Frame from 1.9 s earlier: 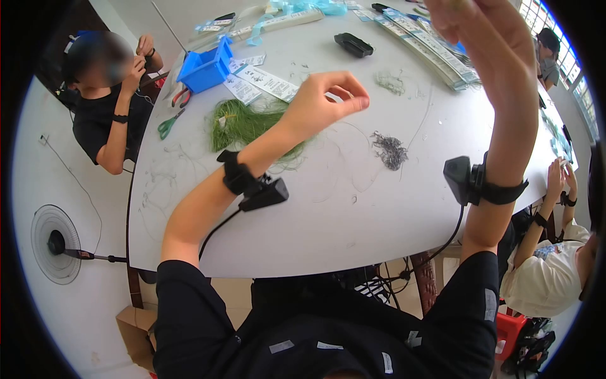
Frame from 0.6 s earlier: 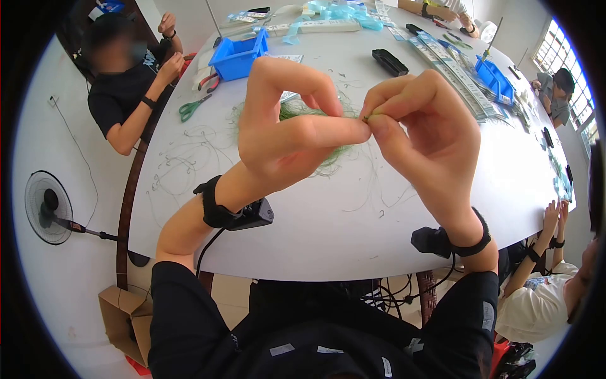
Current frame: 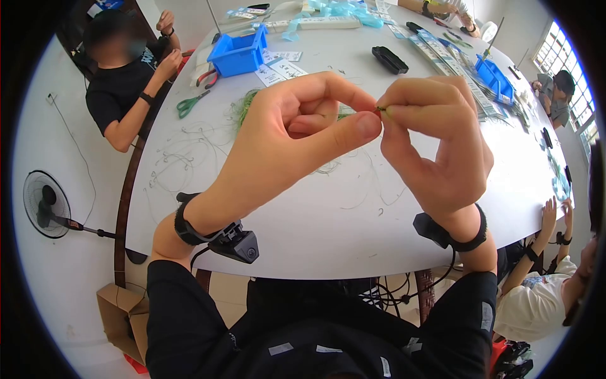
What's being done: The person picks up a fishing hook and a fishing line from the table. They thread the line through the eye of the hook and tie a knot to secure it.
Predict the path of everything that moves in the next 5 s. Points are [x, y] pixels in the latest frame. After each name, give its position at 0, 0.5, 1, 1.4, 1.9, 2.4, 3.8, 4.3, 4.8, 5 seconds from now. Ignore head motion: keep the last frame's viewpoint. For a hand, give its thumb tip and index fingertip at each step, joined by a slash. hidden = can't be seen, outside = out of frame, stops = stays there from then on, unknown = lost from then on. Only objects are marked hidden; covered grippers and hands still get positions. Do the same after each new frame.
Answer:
thin green fishing line strand: [383, 111] [383, 115] [367, 100] [368, 104] hidden hidden [368, 106] [370, 113] stops
left hand: [371, 120]/[361, 112] [366, 120]/[359, 116] [348, 105]/[347, 102] [351, 108]/[350, 106] [358, 117]/[351, 113] [362, 127]/[360, 105] [352, 110]/[341, 108] [354, 114]/[342, 115] [360, 120]/[355, 108] [362, 117]/[353, 110]
right hand: [392, 112]/[405, 108] [392, 110]/[402, 109] [402, 109]/[405, 85] [367, 129]/[382, 95] [398, 106]/[404, 95] [407, 108]/[410, 95] [401, 114]/[400, 100] [394, 111]/[395, 102] stops

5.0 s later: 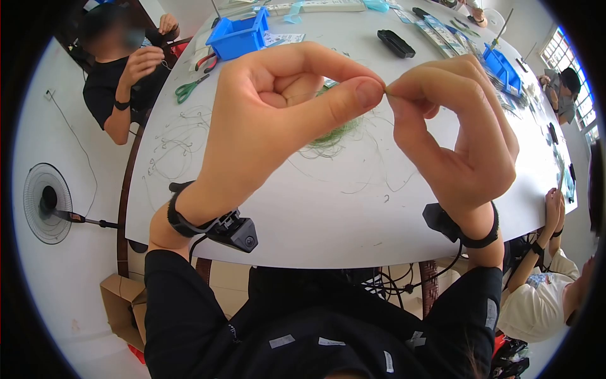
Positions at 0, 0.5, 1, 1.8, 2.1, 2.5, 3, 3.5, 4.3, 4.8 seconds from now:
small metal fishing hook: hidden hidden hidden [325, 40] [331, 56] [344, 110] [365, 142] [369, 148] [358, 129] [361, 125]
thin green fishing line strand: [383, 89] [374, 88] [357, 65] [322, 24] [392, 83] [396, 136] [380, 136] [377, 129] [373, 120] [370, 114]
left hand: [370, 92]/[359, 85] [365, 88]/[351, 81] [357, 82]/[346, 76] [310, 25]/[306, 23] [304, 31]/[304, 39] [328, 91]/[308, 80] [349, 145]/[336, 121] [335, 128]/[345, 125] [343, 123]/[339, 112] [336, 116]/[326, 108]
right hand: [408, 92]/[410, 81] [396, 93]/[400, 83] [352, 109]/[315, 122] [425, 99]/[388, 140] [568, 116]/[564, 133] [527, 73]/[491, 13] [420, 133]/[415, 70] [422, 147]/[433, 102] [407, 134]/[408, 107] [396, 119]/[396, 114]

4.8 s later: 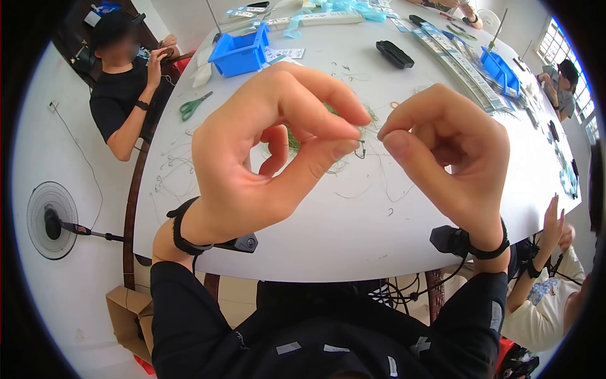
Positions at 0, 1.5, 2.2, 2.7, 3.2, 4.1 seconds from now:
small metal fishing hook: [363, 151] [346, 117] [347, 127] [368, 169] [366, 166] [362, 162]
thin green fishing line strand: [371, 139] [342, 153] [338, 154] [395, 137] [379, 150] [355, 170]
left hand: [339, 142]/[328, 136] [326, 125]/[313, 113] [322, 132]/[307, 127] [348, 164]/[336, 160] [339, 146]/[330, 148] [336, 149]/[343, 150]
right hand: [397, 141]/[396, 137] [354, 179]/[360, 177] [347, 180]/[351, 176] [431, 124]/[432, 108] [339, 206]/[347, 206] [338, 185]/[344, 184]

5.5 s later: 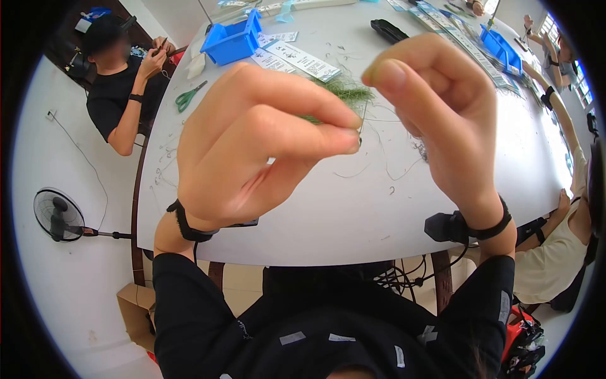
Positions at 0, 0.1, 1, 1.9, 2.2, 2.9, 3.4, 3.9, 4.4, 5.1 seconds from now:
small metal fishing hook: [360, 141] [362, 143] [362, 140] hidden hidden [349, 126] [367, 157] [355, 138] [362, 148] [381, 180]
thin green fishing line strand: [365, 114] [365, 114] [365, 116] hidden hidden hidden [361, 137] [363, 163] [360, 174] [387, 167]
left hand: [334, 127]/[334, 132] [337, 131]/[335, 138] [331, 124]/[326, 129] [319, 109]/[304, 112] [328, 122]/[318, 127] [315, 119]/[317, 119] [320, 150]/[304, 151] [309, 139]/[294, 143] [305, 142]/[300, 148] [326, 163]/[332, 169]
right hand: [382, 76]/[376, 85] [364, 78]/[357, 86] [390, 98]/[390, 88] [351, 142]/[340, 110] [360, 132]/[357, 125] [376, 121]/[367, 114] [388, 106]/[368, 103] [375, 222]/[400, 166] [375, 206]/[375, 192] [416, 151]/[410, 140]

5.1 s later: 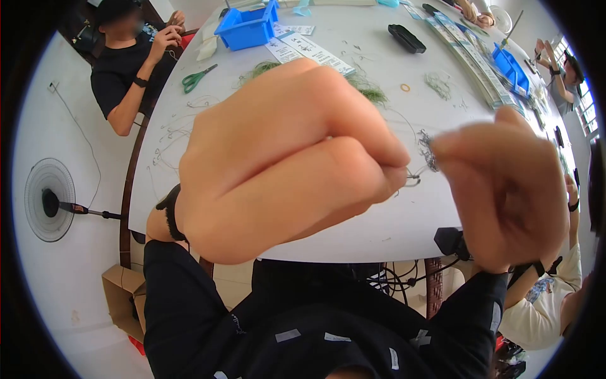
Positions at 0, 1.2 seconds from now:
small metal fishing hook: [415, 180] [395, 141]
thin green fishing line strand: [422, 168] [392, 157]
left hand: [356, 157]/[376, 163] [334, 117]/[350, 119]
right hand: [446, 156]/[448, 145] [404, 178]/[412, 166]

